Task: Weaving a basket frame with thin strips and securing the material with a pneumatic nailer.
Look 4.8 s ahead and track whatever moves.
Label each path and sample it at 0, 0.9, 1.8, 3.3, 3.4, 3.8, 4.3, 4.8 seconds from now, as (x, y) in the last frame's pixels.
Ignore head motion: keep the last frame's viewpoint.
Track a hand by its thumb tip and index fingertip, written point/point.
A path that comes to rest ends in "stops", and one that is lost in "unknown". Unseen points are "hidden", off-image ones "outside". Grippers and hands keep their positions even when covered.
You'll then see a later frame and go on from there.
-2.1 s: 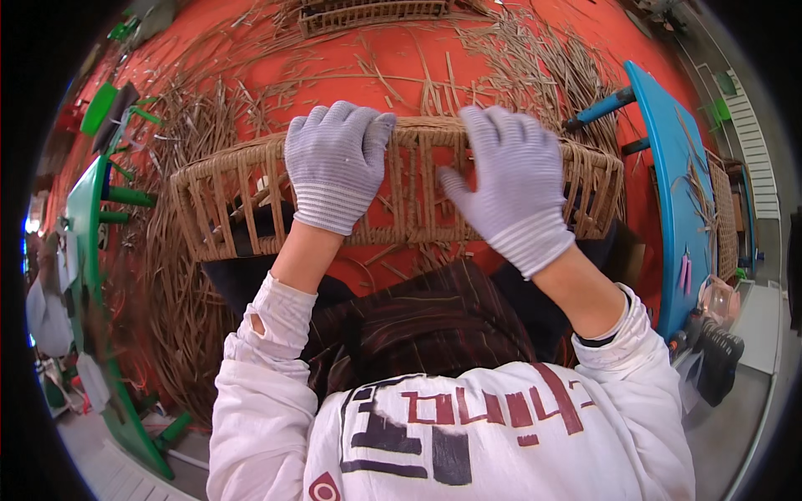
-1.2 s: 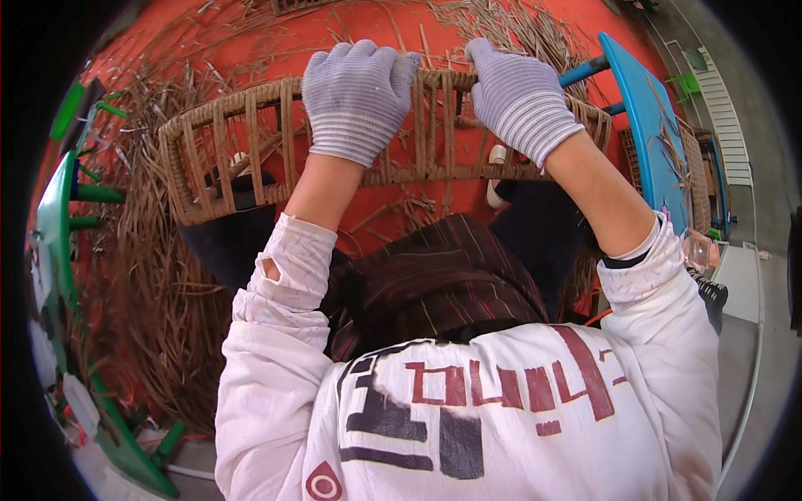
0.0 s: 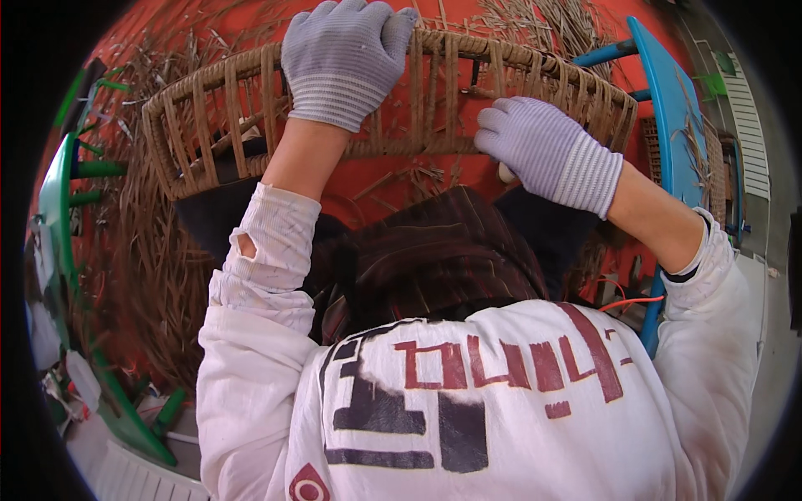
woven brown basket frame: (388, 98) (401, 97) (382, 95) (448, 98) (449, 100) (440, 104) (425, 98) (400, 106)
left hand: (411, 12)/(388, 31) (404, 19)/(379, 37) (414, 14)/(391, 29) (472, 162)/(461, 164) (473, 163)/(463, 164) (464, 163)/(458, 163) (469, 147)/(464, 148) (465, 152)/(466, 155)
right hand: (510, 159)/(488, 142) (482, 82)/(487, 33) (507, 41)/(503, 25) (480, 153)/(478, 108) (479, 154)/(476, 110) (494, 148)/(475, 122) (497, 145)/(473, 121) (468, 103)/(450, 97)

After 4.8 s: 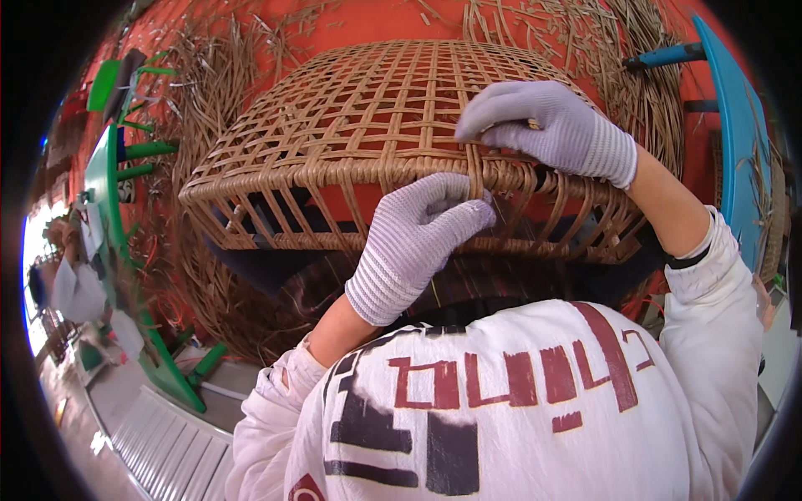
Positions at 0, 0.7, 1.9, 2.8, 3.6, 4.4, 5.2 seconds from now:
woven brown basket frame: (414, 144) (410, 134) (395, 145) (402, 157) (403, 157) (409, 143) (405, 138)
left hand: (473, 204)/(481, 200) (473, 209)/(478, 213) (482, 237)/(481, 200) (472, 229)/(482, 204) (483, 213)/(486, 196) (470, 184)/(479, 177) (347, 154)/(307, 133)
right hand: (492, 136)/(471, 130) (489, 182)/(477, 151) (494, 190)/(484, 150) (490, 179)/(477, 157) (476, 157)/(481, 150) (502, 161)/(505, 135) (546, 148)/(519, 107)

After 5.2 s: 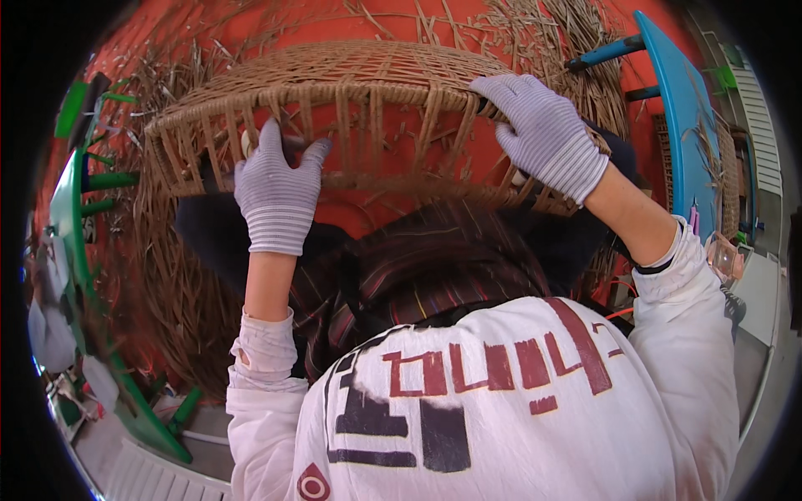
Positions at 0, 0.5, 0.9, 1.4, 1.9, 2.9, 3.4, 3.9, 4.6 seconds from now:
woven brown basket frame: (376, 119) (455, 165) (458, 171) (466, 179) (436, 175) (438, 172) (455, 160) (448, 162) (402, 173)
left hand: (318, 142)/(278, 123) (397, 250)/(388, 241) (390, 249)/(379, 223) (369, 204)/(356, 184) (406, 139)/(391, 138) (398, 140)/(379, 144) (465, 160)/(459, 137) (473, 152)/(467, 127) (486, 148)/(475, 131)
right hand: (509, 119)/(480, 82) (584, 171)/(573, 137) (544, 189)/(550, 185) (522, 194)/(525, 151) (473, 179)/(461, 127) (522, 204)/(523, 171) (477, 182)/(502, 158) (491, 170)/(499, 133) (521, 150)/(522, 113)

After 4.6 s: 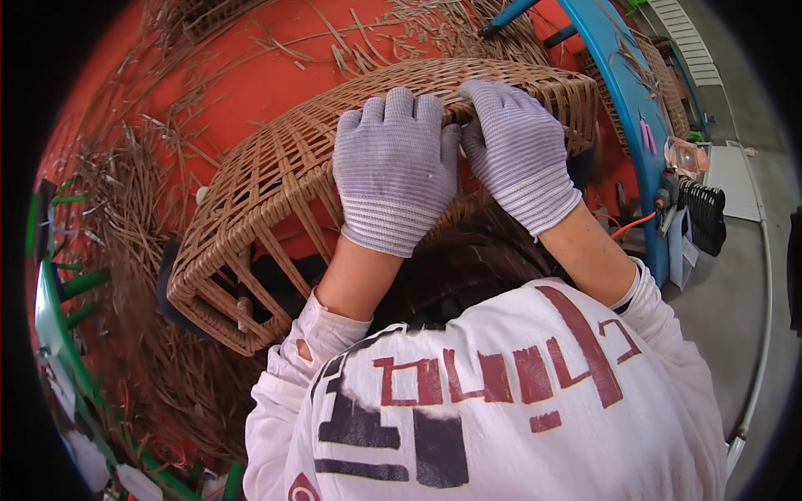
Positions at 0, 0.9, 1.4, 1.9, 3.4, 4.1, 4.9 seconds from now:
woven brown basket frame: (376, 175) (417, 150) (426, 140) (407, 150) (384, 71) (364, 90) (342, 103)
left hand: (447, 127)/(434, 115) (380, 82)/(394, 66) (416, 221)/(421, 196) (434, 213)/(439, 179) (382, 143)/(387, 106) (270, 89)/(256, 70) (217, 87)/(214, 100)
right hand: (476, 121)/(468, 87) (501, 155)/(498, 141) (477, 181)/(478, 157) (465, 187)/(449, 177) (450, 144)/(441, 106) (374, 70)/(360, 19) (367, 20)/(359, 4)

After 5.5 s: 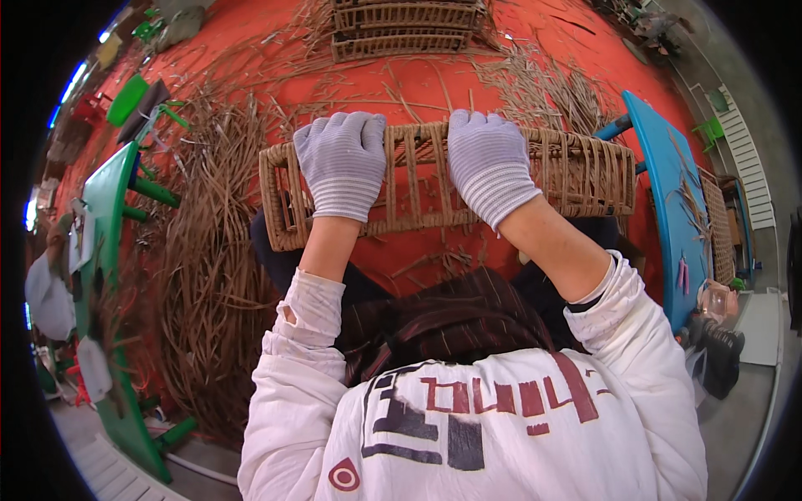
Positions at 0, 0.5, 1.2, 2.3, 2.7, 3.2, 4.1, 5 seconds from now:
left hand: (380, 117)/(370, 128) (380, 119)/(375, 125) (388, 118)/(378, 128) (384, 119)/(379, 131) (385, 118)/(379, 128) (342, 109)/(353, 107) (277, 171)/(266, 159) (311, 154)/(309, 150)
right hand: (464, 140)/(464, 124) (448, 141)/(451, 108) (448, 125)/(447, 116) (417, 136)/(422, 126) (429, 125)/(431, 109) (488, 124)/(487, 108) (439, 133)/(437, 122) (431, 141)/(428, 123)

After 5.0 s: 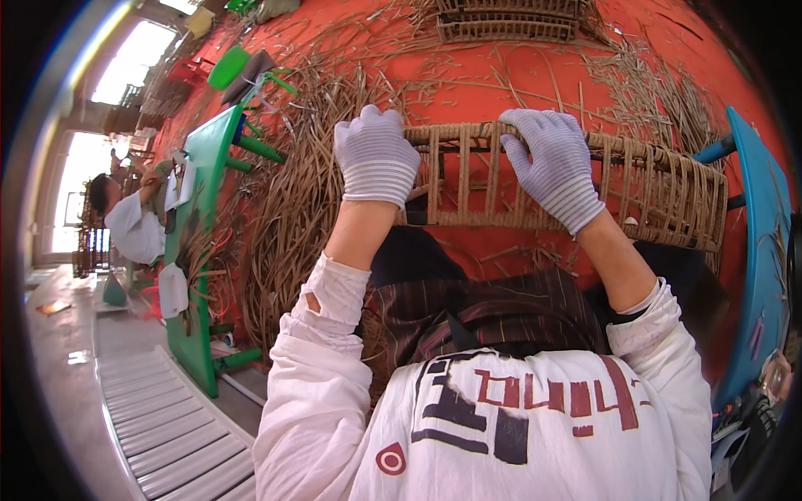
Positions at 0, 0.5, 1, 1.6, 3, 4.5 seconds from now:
woven brown basket frame: (539, 180) (528, 182) (521, 176) (539, 180) (570, 161) (616, 128)
left hand: (398, 137)/(396, 133) (420, 204)/(412, 187) (440, 181)/(423, 159) (441, 151)/(434, 121) (466, 138)/(455, 104) (630, 171)/(614, 155)
right hand: (512, 135)/(510, 117) (514, 138)/(509, 117) (514, 136)/(509, 116) (513, 135)/(509, 117) (668, 217)/(684, 194) (716, 183)/(709, 171)

